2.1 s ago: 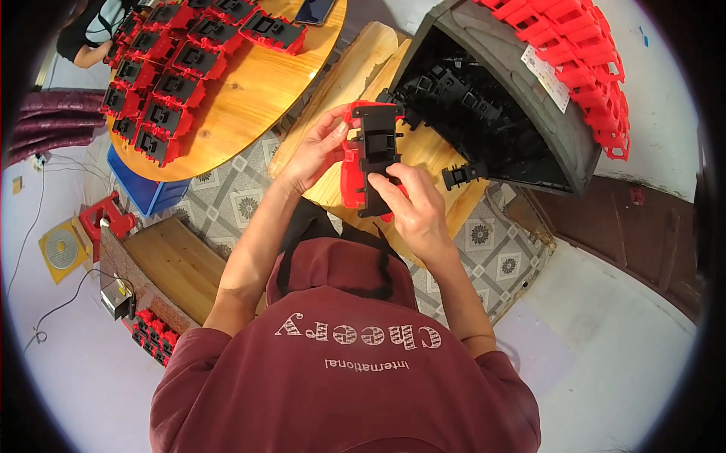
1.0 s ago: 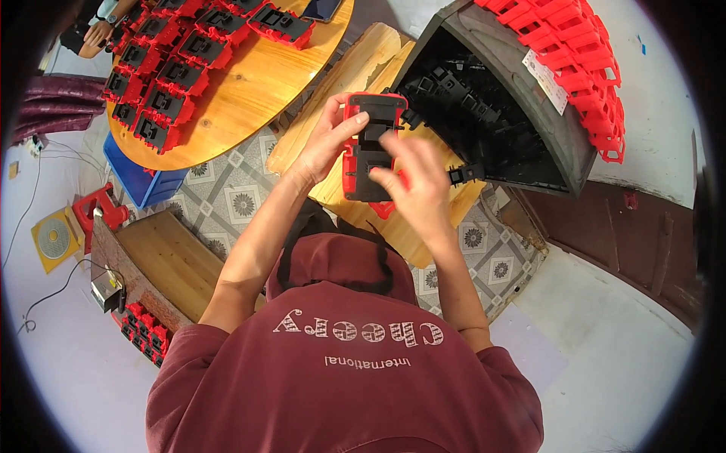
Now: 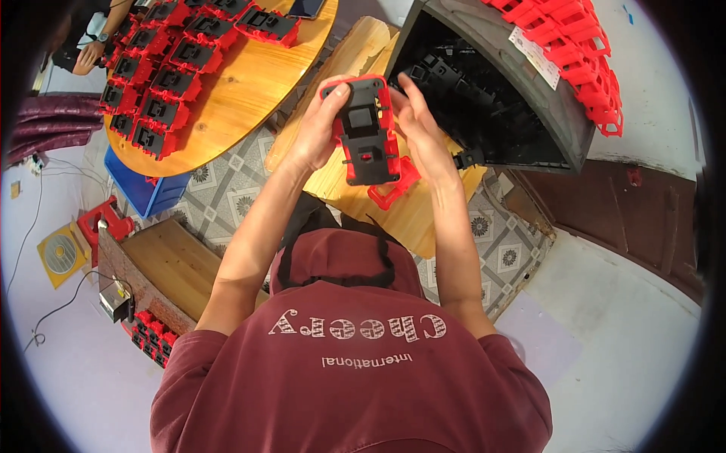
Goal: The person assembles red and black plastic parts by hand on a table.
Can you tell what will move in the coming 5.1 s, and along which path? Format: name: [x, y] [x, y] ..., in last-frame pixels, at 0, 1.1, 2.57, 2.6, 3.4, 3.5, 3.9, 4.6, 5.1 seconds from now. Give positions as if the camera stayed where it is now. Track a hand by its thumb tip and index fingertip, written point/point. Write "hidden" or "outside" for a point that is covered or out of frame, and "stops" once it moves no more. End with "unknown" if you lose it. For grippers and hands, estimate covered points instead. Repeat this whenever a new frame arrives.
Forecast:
red plastic frame: [363, 129] [290, 103] [247, 56] stops
black plastic plate: [363, 129] [282, 105] [245, 52] stops
red plastic frame: [395, 186] [395, 186] [382, 137] [378, 136] [386, 132] [384, 133] [387, 129] [387, 143] [268, 117]
black plastic plate: [467, 159] [467, 159] [467, 159] [467, 159] [421, 155] [408, 146] [399, 132] [388, 149] [276, 122]
left hand: [342, 83]/[355, 79] [295, 101]/[275, 86] [362, 142]/[361, 135] [356, 136]/[359, 133] [363, 122]/[360, 112] [368, 119]/[365, 108] [370, 115]/[374, 103] [377, 118]/[364, 105] [258, 101]/[257, 107]
right hand: [381, 114]/[390, 81] [312, 111]/[314, 96] [409, 184]/[413, 177] [426, 180]/[432, 174] [429, 176]/[438, 172] [413, 169]/[425, 165] [402, 156]/[415, 154] [392, 115]/[394, 100] [299, 136]/[300, 116]

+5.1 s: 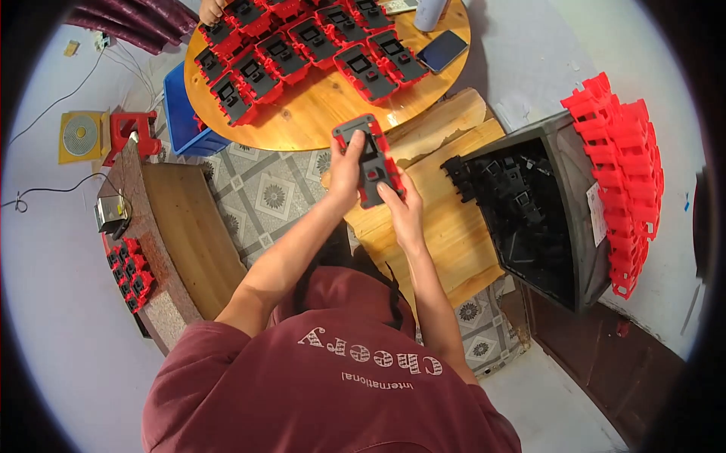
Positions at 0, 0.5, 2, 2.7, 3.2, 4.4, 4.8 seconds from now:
red plastic frame: [370, 159] [334, 104] [339, 93] stops
black plastic plate: [369, 161] [332, 102] [339, 90] stops
red plastic frame: hidden hidden [453, 264] [435, 218] [432, 220] [460, 267] [413, 246]
red plastic frame: hidden hidden [410, 244] [412, 205] [409, 205] [429, 228] [418, 238]
red plastic frame: hidden hidden [415, 212] [405, 184] [404, 180] [411, 178] [411, 178]
red plastic frame: hidden hidden [438, 231] [421, 195] [420, 192] [434, 193] [434, 193]
left hand: [362, 132]/[354, 133] [337, 95]/[320, 84] [411, 200]/[408, 195] [408, 236]/[433, 206] [405, 233]/[428, 208] [436, 235]/[432, 213] [424, 230]/[432, 230]
right hand: [382, 185]/[390, 165] [359, 149]/[360, 145] [461, 271]/[468, 261] [431, 220]/[436, 217] [439, 214]/[435, 217] [475, 271]/[469, 266] [470, 241]/[471, 235]

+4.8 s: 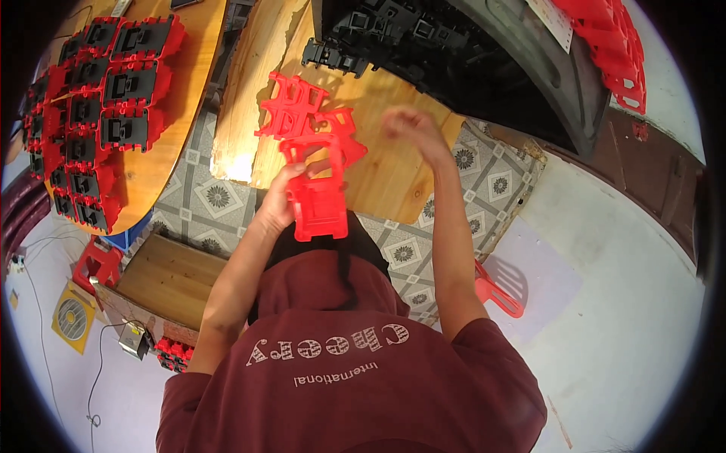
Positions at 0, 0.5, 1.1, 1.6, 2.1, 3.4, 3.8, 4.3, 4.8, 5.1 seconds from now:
red plastic frame: [315, 188] [326, 164] [311, 169] [302, 188] [297, 197] [275, 161] [259, 170] [35, 274] [35, 210] hidden
black plastic plate: hidden [386, 124] [355, 160] [332, 171] [325, 179] [268, 167] [254, 176] [34, 276] [34, 210] hidden
left hand: [309, 166]/[330, 147] [299, 138]/[310, 132] [274, 129]/[307, 109] [266, 138]/[296, 105] [258, 144]/[290, 106] [210, 95]/[236, 72] [262, 184]/[195, 116] [52, 215]/[54, 213] [47, 178]/[52, 171] [41, 200]/[48, 196]
right hand: [389, 120]/[387, 111] [400, 116]/[402, 103] [354, 201]/[357, 182] [340, 208]/[333, 195] [335, 218]/[325, 209] [319, 195]/[320, 121] [299, 196]/[298, 130] [255, 160]/[255, 139] [251, 178]/[255, 160] [324, 157]/[341, 146]

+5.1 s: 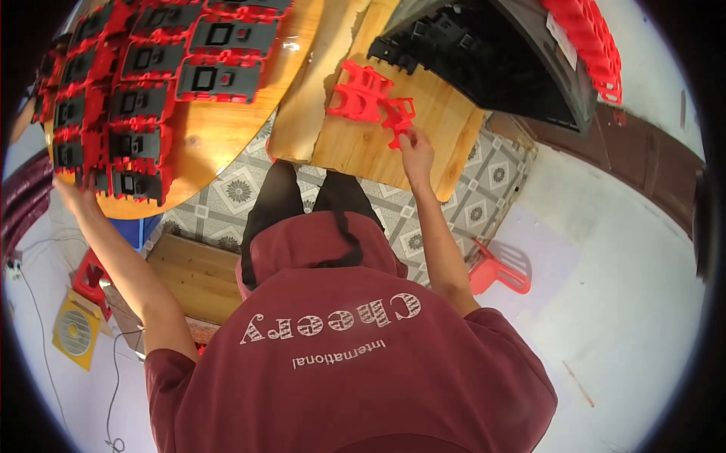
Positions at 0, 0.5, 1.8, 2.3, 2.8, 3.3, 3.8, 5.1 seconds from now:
red plastic frame: [398, 120] [410, 138] [399, 117] [399, 114] [407, 116] [360, 95] [243, 135] hidden
black plastic plate: hidden hidden [440, 116] [435, 113] [427, 120] [362, 106] [233, 156] hidden
left hand: [59, 172]/[65, 171] [380, 146]/[363, 130] [420, 110]/[387, 82] [423, 111]/[384, 75] [424, 108]/[389, 75] [318, 80]/[316, 72] [269, 171]/[177, 177] [103, 187]/[96, 190]
right hand: [393, 136]/[401, 128] [413, 154]/[411, 144] [441, 135]/[451, 126] [439, 131]/[452, 121] [445, 84]/[430, 73] [402, 135]/[397, 83] [310, 166]/[284, 112] [370, 84]/[384, 61]

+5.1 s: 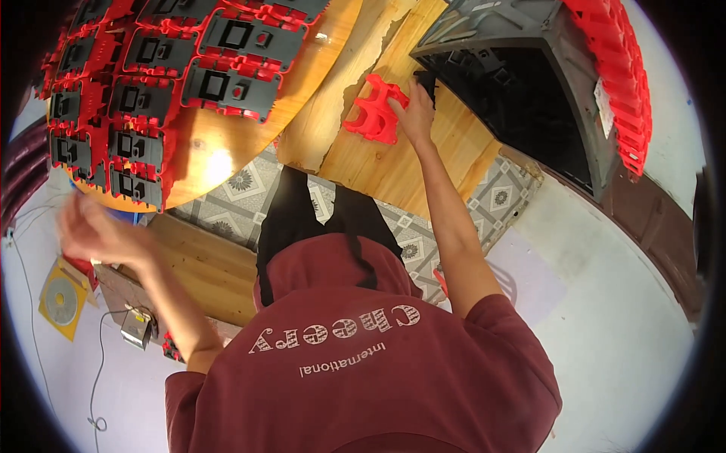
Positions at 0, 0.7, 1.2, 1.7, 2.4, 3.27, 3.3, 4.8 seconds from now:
red plastic frame: [370, 110] [359, 103] [403, 208] [372, 183] [416, 170] [407, 188] [407, 189] [359, 178]
black plastic plate: [425, 85] [425, 85] [425, 85] [441, 116] [442, 218] [456, 221] [455, 220] [360, 198]
red plastic frame: [386, 113] [392, 129] stops
left hand: [100, 195]/[93, 196] [353, 136]/[349, 129] [398, 194]/[380, 161] [368, 173]/[344, 153] [413, 176]/[390, 133] [419, 184]/[405, 128] [419, 185]/[405, 128] [392, 239]/[268, 186]
right hand: [392, 101]/[411, 80] [391, 119]/[401, 88] [409, 158]/[399, 144] [438, 123]/[443, 104] [439, 225]/[438, 215] [464, 244]/[454, 239] [462, 244]/[452, 238] [394, 218]/[372, 161]

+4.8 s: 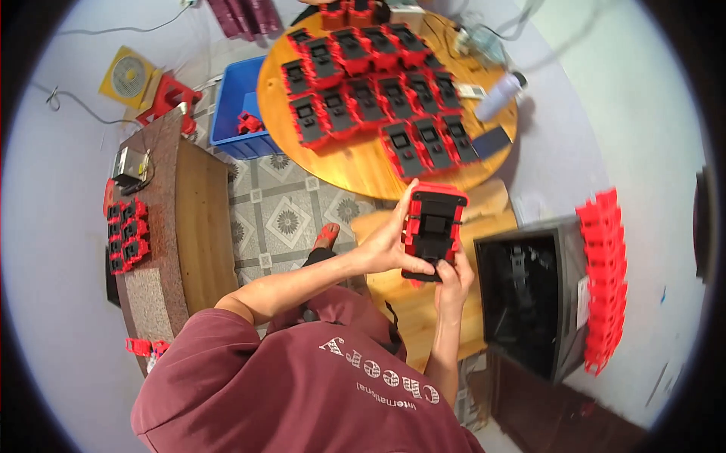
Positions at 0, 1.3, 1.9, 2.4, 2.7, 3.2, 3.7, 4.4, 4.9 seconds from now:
red plastic frame: [430, 268] [430, 268] [416, 280] [423, 283] [432, 269] [446, 272] [447, 272] [472, 270] [473, 280]
black plastic plate: hidden hidden hidden [513, 252] [495, 289] [476, 286] [467, 283] [479, 273] [480, 285]
left hand: [427, 268]/[412, 180] [263, 51]/[247, 47] [430, 266]/[427, 256] [435, 271]/[430, 262] [441, 258]/[436, 246] [464, 268]/[461, 240] [470, 273]/[469, 241] [491, 241]/[490, 242] [469, 308]/[489, 249]
right hand: [437, 258]/[448, 226] [424, 281]/[433, 288] [424, 288]/[427, 279] [508, 263]/[511, 259] [497, 287]/[501, 283] [466, 305]/[474, 296] [462, 303]/[474, 291] [479, 294]/[493, 275] [504, 290]/[509, 272]

